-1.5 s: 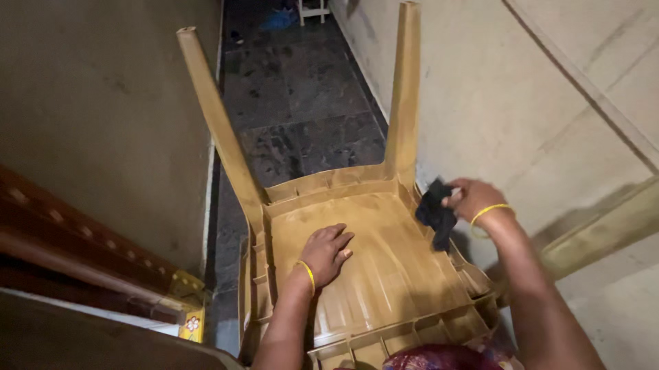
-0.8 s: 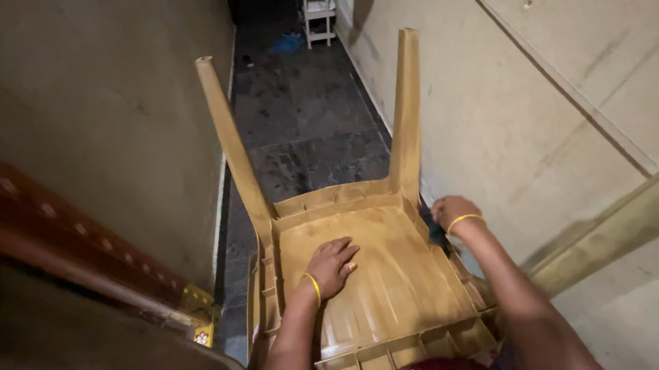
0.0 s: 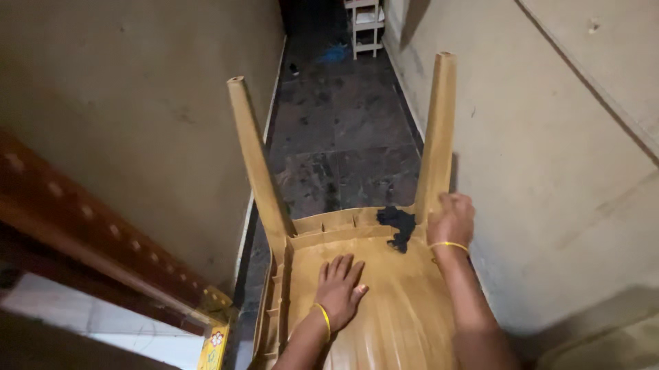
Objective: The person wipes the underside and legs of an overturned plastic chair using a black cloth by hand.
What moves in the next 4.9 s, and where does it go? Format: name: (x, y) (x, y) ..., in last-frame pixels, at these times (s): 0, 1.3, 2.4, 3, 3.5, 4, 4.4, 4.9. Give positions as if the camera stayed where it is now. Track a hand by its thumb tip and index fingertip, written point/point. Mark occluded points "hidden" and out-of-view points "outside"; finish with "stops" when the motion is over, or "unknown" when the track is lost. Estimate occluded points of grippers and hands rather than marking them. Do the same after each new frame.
black cloth: (397, 225) (360, 189) (375, 214) (349, 214) (350, 215) (303, 190) (316, 219) (336, 203)
tan plastic chair: (373, 298) (358, 286) (359, 287) (363, 291) (366, 288) (359, 290) (369, 291) (364, 286)
left hand: (365, 287)/(360, 262) (353, 163)/(353, 163) (406, 214)/(405, 208) (327, 208)/(321, 202) (347, 214)/(342, 211) (295, 193)/(289, 187) (318, 217)/(307, 218) (328, 197)/(326, 193)
right hand: (434, 210)/(437, 198) (425, 220)/(429, 226) (426, 220)/(430, 226) (426, 221)/(430, 225) (426, 220)/(429, 225) (425, 219)/(429, 223) (426, 220)/(431, 226) (427, 219)/(428, 221)

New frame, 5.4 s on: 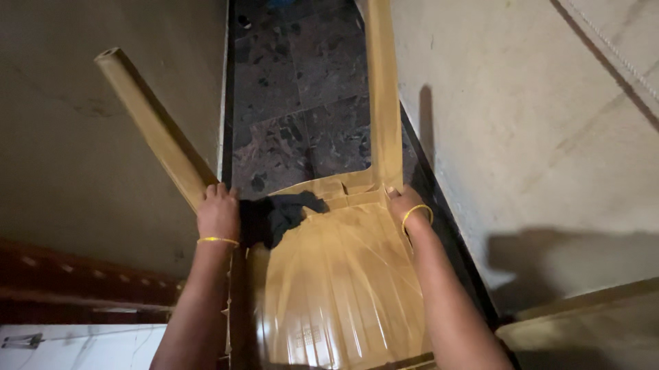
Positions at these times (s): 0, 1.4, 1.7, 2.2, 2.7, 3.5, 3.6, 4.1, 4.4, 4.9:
black cloth: (273, 217) (283, 200) (328, 233) (303, 237) (272, 202) (90, 71) (78, 63) (219, 256) (206, 256) (335, 251)
tan plastic chair: (332, 275) (328, 276) (335, 282) (329, 282) (320, 281) (324, 267) (323, 266) (316, 286) (318, 286) (330, 278)
left hand: (232, 201)/(233, 192) (261, 191)/(266, 194) (271, 228)/(264, 221) (277, 248)/(268, 231) (287, 250)/(271, 232) (301, 247)/(281, 227) (300, 248)/(280, 228) (287, 249)/(271, 227) (285, 254)/(274, 229) (294, 253)/(281, 233)
right hand: (389, 187)/(397, 190) (391, 189)/(400, 191) (406, 185)/(422, 168) (316, 228)/(321, 208) (274, 193)/(274, 182) (110, 67)/(106, 56) (117, 93)/(83, 71) (235, 261)/(228, 262) (218, 246)/(210, 244) (336, 245)/(335, 223)

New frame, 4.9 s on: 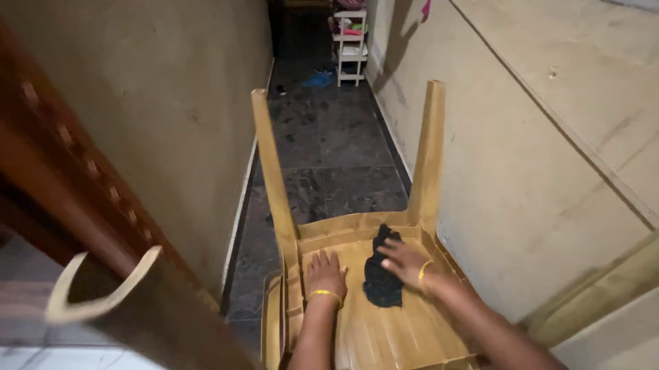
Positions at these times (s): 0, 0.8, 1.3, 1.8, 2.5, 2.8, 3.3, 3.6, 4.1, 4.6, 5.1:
black cloth: (382, 271) (400, 262) (420, 356) (390, 274) (309, 277) (311, 361) (388, 346) (449, 329) (397, 278) (345, 281) (392, 245)
tan plastic chair: (373, 296) (373, 299) (374, 297) (377, 302) (378, 304) (375, 300) (381, 304) (378, 305) (381, 307) (380, 305) (369, 303)
left hand: (345, 269)/(332, 252) (344, 271)/(330, 257) (342, 267)/(331, 253) (314, 256)/(298, 243) (272, 260)/(285, 251) (271, 258)/(285, 249) (309, 256)/(303, 250) (311, 256)/(303, 251) (298, 256)/(298, 256) (301, 254)/(303, 253) (307, 255)/(304, 256)
right hand: (386, 266)/(383, 249) (399, 255)/(409, 253) (432, 343)/(443, 345) (404, 259)/(406, 249) (308, 289)/(302, 267) outside outside (465, 349)/(465, 353) (445, 307)/(432, 304) (336, 321)/(330, 316) (396, 262)/(394, 248)

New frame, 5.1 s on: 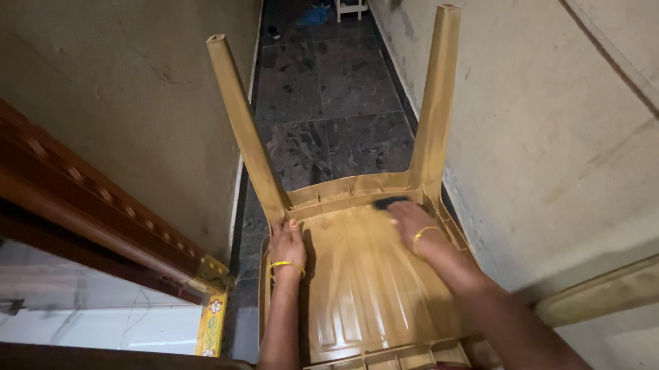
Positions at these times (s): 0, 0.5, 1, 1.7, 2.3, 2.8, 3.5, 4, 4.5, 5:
black cloth: (389, 203) (447, 300) (399, 337) (363, 241) (396, 204) (406, 187) (308, 198) (395, 254) (287, 233) (288, 227)
tan plastic chair: (362, 267) (368, 270) (367, 270) (375, 271) (377, 263) (377, 261) (377, 265) (370, 263) stops
left hand: (293, 221)/(293, 220) (291, 221)/(290, 217) (288, 223)/(287, 219) (321, 233)/(311, 220) (399, 197)/(393, 187) (401, 211)/(407, 185) (291, 217)/(289, 212) (395, 277)/(397, 267) (268, 220)/(258, 208) (286, 228)/(271, 218)
right hand: (393, 223)/(391, 207) (444, 289)/(449, 285) (381, 336)/(393, 330) (419, 216)/(421, 200) (419, 218)/(424, 199) (422, 218)/(422, 200) (419, 221)/(418, 205) (420, 218)/(419, 207) stops

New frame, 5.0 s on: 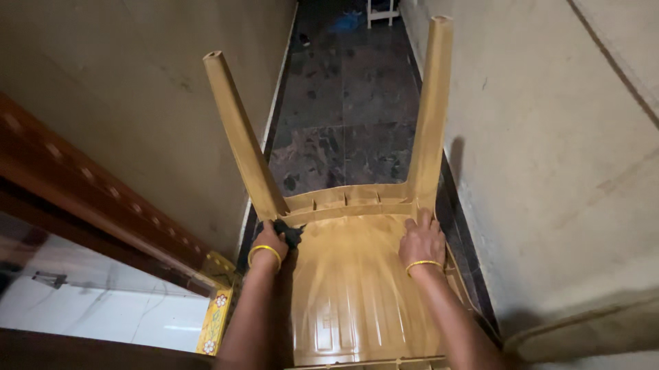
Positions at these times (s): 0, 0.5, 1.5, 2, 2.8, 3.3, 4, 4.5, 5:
black cloth: (285, 233) (278, 241) (268, 261) (252, 197) (288, 283) (295, 327) (358, 234) (332, 231) (292, 210)
left hand: (283, 235)/(269, 224) (270, 237)/(267, 230) (271, 264)/(266, 264) (257, 216)/(251, 204) (284, 325)/(281, 315) (306, 369)/(296, 359) (326, 239)/(327, 232) (320, 251)/(306, 238) (321, 251)/(306, 237)
right hand: (407, 236)/(409, 226) (411, 233)/(412, 223) (410, 233)/(412, 224) (412, 233)/(414, 224) (412, 235)/(413, 226) (409, 235)/(411, 224) (408, 233)/(409, 219) (353, 246)/(348, 228) (290, 226)/(274, 222)

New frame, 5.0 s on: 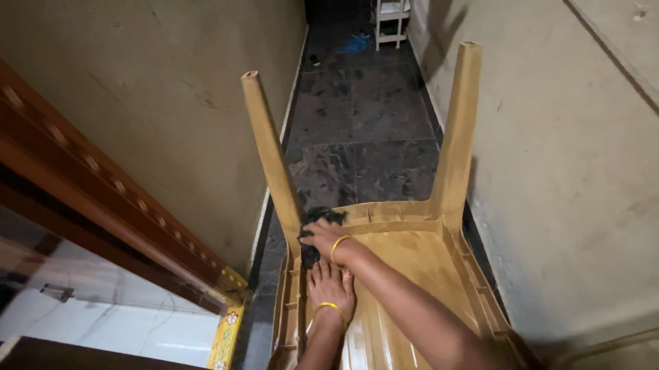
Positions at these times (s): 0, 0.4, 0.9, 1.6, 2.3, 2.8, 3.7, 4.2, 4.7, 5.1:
black cloth: (319, 228) (349, 234) (417, 232) (464, 221) (459, 227) (472, 266) (471, 302) (477, 221) (445, 207) (462, 84)
left hand: (348, 272)/(332, 257) (350, 272)/(334, 254) (351, 272)/(335, 254) (370, 274)/(355, 252) (375, 280)/(358, 257) (375, 284)/(359, 259) (373, 283)/(359, 258) (371, 276)/(357, 254) (368, 271)/(351, 247) (369, 270)/(352, 246)
right hand: (317, 245)/(300, 239) (377, 236)/(370, 232) (444, 262)/(450, 253) (473, 229)/(475, 224) (464, 242)/(464, 241) (497, 263)/(494, 260) (491, 323)/(475, 293) (499, 236)/(499, 216) (424, 232)/(446, 206) (450, 112)/(470, 70)

